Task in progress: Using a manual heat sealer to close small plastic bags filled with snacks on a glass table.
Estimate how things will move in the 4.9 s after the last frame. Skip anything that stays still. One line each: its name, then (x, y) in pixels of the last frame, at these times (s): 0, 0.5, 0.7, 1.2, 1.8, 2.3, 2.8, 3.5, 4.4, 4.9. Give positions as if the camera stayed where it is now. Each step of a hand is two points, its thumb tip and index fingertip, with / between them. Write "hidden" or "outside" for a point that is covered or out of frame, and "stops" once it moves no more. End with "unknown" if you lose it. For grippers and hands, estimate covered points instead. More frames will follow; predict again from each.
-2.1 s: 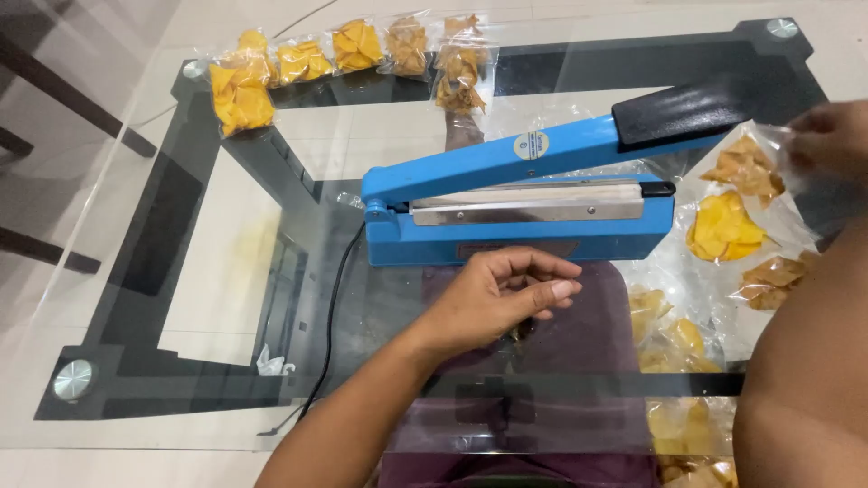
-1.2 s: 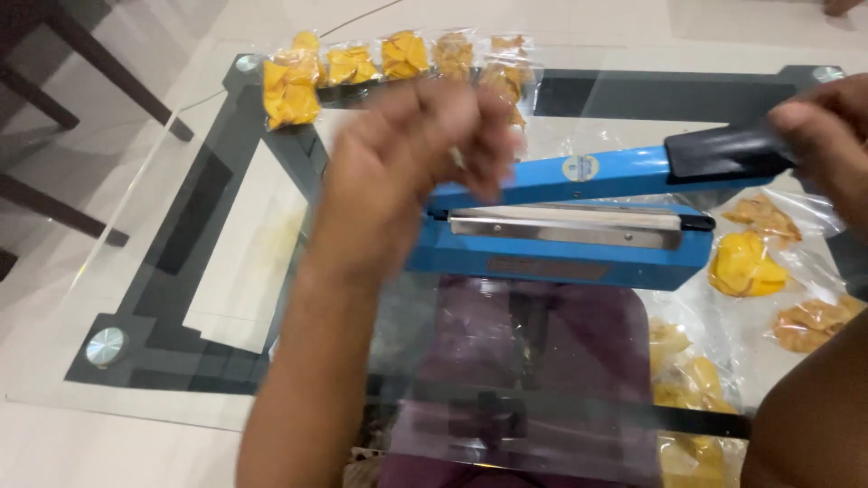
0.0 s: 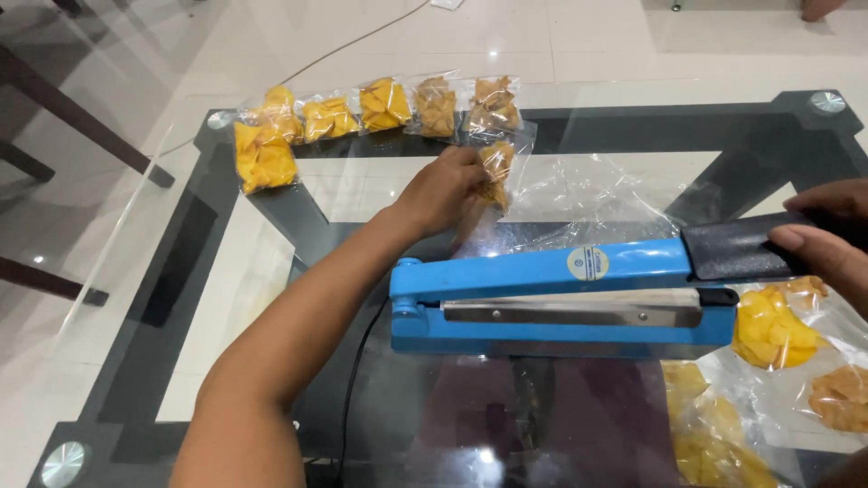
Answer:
blue heat sealer: (566, 298) (582, 312) (594, 352) stops
small bag of curled brown chips: (494, 174) (467, 107) (449, 86) (759, 309) (646, 417) (626, 415) (618, 413) (637, 374) (656, 375) (682, 420)
left hand: (479, 192)/(489, 180) (437, 132)/(436, 143) (415, 108)/(411, 112) (725, 411)/(726, 411) (609, 387)/(605, 374) (606, 375)/(604, 349) (600, 367)/(596, 362) (639, 417)/(624, 337) (659, 431)/(640, 380) (658, 465)/(661, 398)
right hand: (770, 231)/(792, 206) (771, 226)/(788, 198) (775, 224)/(796, 186) outside/(808, 189) (659, 399)/(651, 369) (633, 368)/(620, 346) (627, 371)/(603, 343) (704, 295)/(690, 289) (851, 136)/(861, 133) (777, 295)/(785, 213)

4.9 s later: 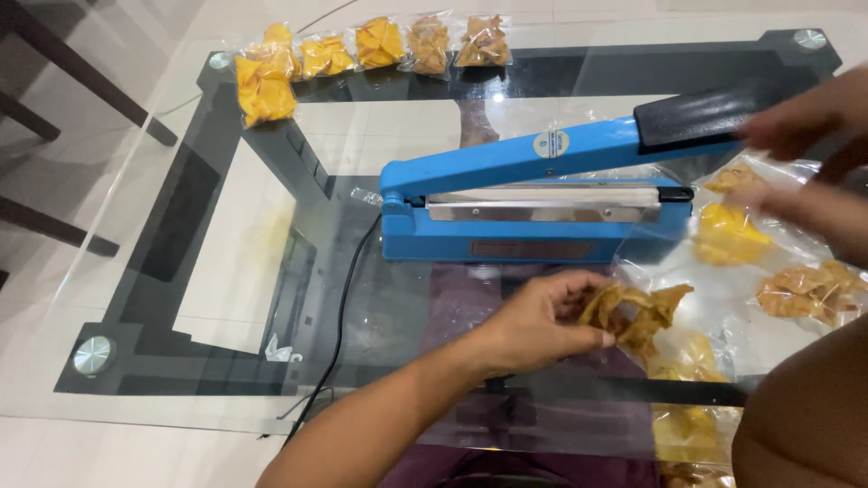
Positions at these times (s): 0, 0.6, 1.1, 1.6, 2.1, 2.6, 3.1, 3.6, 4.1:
small bag of curled brown chips: (635, 309) (599, 273) (594, 281) (619, 307) (588, 256) (590, 269) (597, 285) (607, 270) (618, 275)
left hand: (609, 340)/(618, 291) (609, 313)/(590, 230) (606, 312)/(605, 256) (617, 334)/(618, 310) (595, 298)/(588, 260) (593, 308)/(591, 264) (590, 306)/(607, 263) (590, 299)/(603, 267) (600, 308)/(608, 285)
right hand: (721, 194)/(735, 122) (665, 253)/(649, 237) (642, 250)/(610, 234) (704, 172)/(722, 158) (762, 46)/(792, 56) (739, 40)/(783, 60) (670, 282)/(651, 268) (669, 241)/(650, 229) (672, 208)/(676, 191)

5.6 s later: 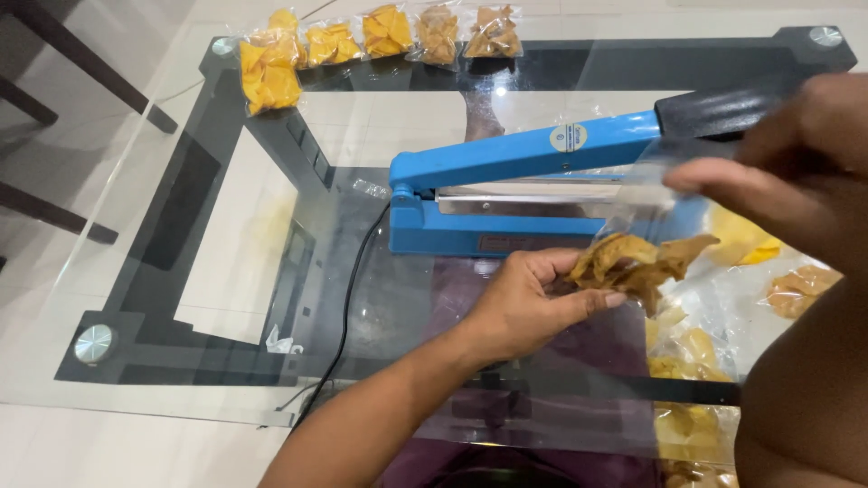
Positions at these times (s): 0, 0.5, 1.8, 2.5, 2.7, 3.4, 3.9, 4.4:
small bag of curled brown chips: (637, 262) (643, 276) (595, 244) (593, 253) (593, 253) (592, 253) (592, 249) (601, 234)
left hand: (618, 299)/(625, 273) (621, 312)/(626, 287) (600, 256)/(602, 257) (597, 264)/(599, 258) (595, 263)/(596, 255) (594, 262)/(598, 256) (586, 246)/(591, 249) (553, 234)/(605, 248)
right hand: (671, 194)/(745, 164) (701, 241)/(700, 184) (743, 56)/(783, 72) (700, 73)/(759, 104) (691, 85)/(749, 106) (668, 121)/(726, 139) (657, 129)/(705, 160) (660, 129)/(690, 157)

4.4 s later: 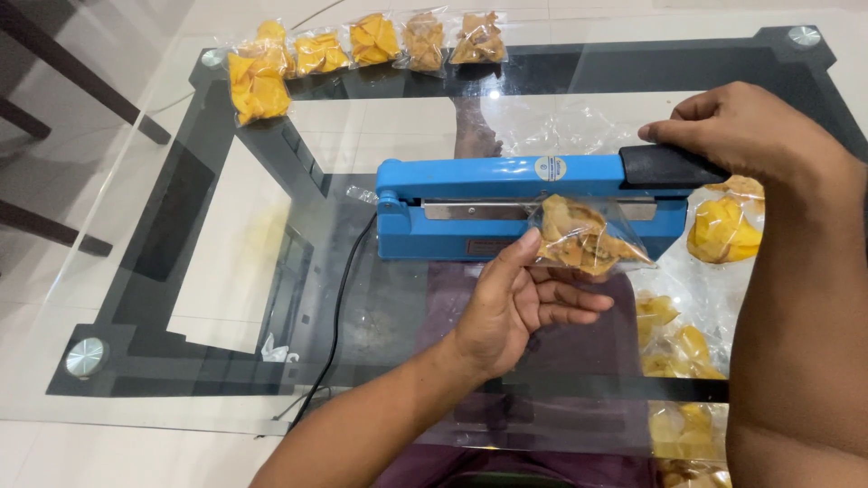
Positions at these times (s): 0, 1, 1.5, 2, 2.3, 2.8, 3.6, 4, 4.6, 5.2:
small bag of curled brown chips: (583, 236) (586, 233) (569, 262) (580, 232) (581, 232) (582, 231) (581, 231) (581, 231) (571, 259) (572, 230)
left hand: (536, 236)/(589, 249) (532, 234)/(592, 250) (556, 241)/(590, 260) (517, 223)/(597, 245) (517, 223)/(598, 246) (517, 223)/(599, 246) (515, 222)/(598, 246) (515, 222)/(598, 244) (575, 262)/(589, 266) (512, 218)/(596, 241)

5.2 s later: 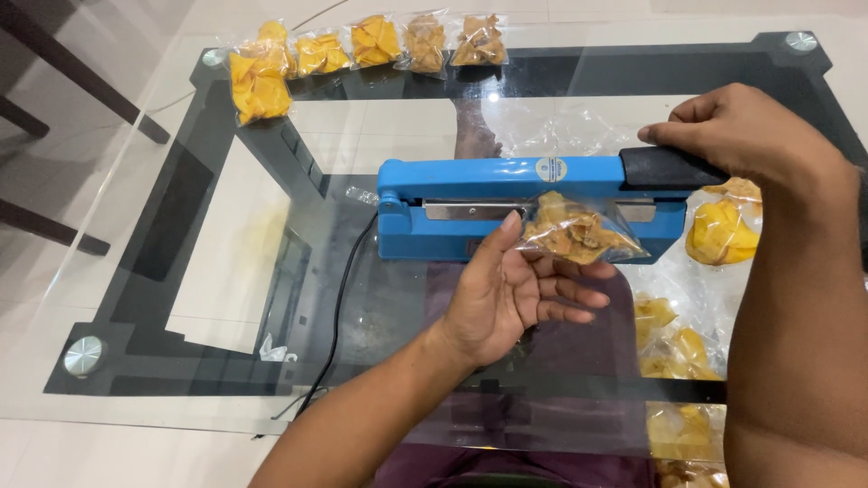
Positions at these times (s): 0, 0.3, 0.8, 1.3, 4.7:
small bag of curled brown chips: (574, 230) (575, 235) (585, 284) (616, 311) (803, 223)
small bag of yellow chips: (259, 89) (259, 89) (259, 89) (259, 89) (280, 40)
left hand: (515, 218)/(597, 242) (527, 222)/(596, 242) (594, 304)/(598, 288) (611, 345)/(627, 318) (312, 87)/(255, 26)
right hand: (640, 133)/(673, 163) (640, 133)/(668, 162) (695, 51)/(699, 105) (710, 51)/(729, 63) (770, 161)/(840, 23)

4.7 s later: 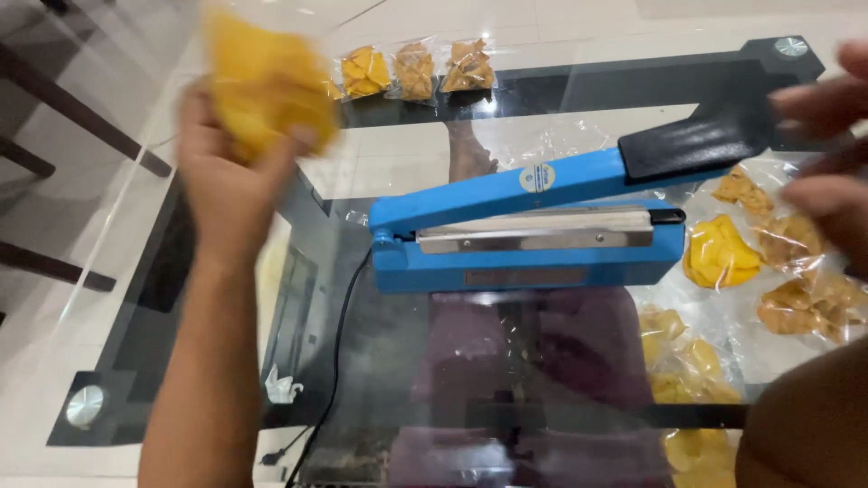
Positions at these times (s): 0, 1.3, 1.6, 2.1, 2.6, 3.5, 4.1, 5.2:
small bag of yellow chips: (269, 88) (571, 299) (587, 299) (610, 320) (573, 315) (611, 326) (609, 309) (571, 271)
left hand: (303, 131)/(243, 78) (576, 328)/(589, 293) (577, 305)/(576, 281) (592, 337)/(587, 272) (583, 324)/(587, 301) (598, 376)/(606, 305) (602, 345)/(612, 318) (571, 293)/(574, 274)
right hand: (767, 182)/(826, 46) (573, 322)/(601, 303) (622, 304)/(634, 261) (647, 282)/(656, 280) (599, 323)/(631, 320) (656, 298)/(645, 276) (689, 263)/(698, 216) (696, 86)/(744, 111)

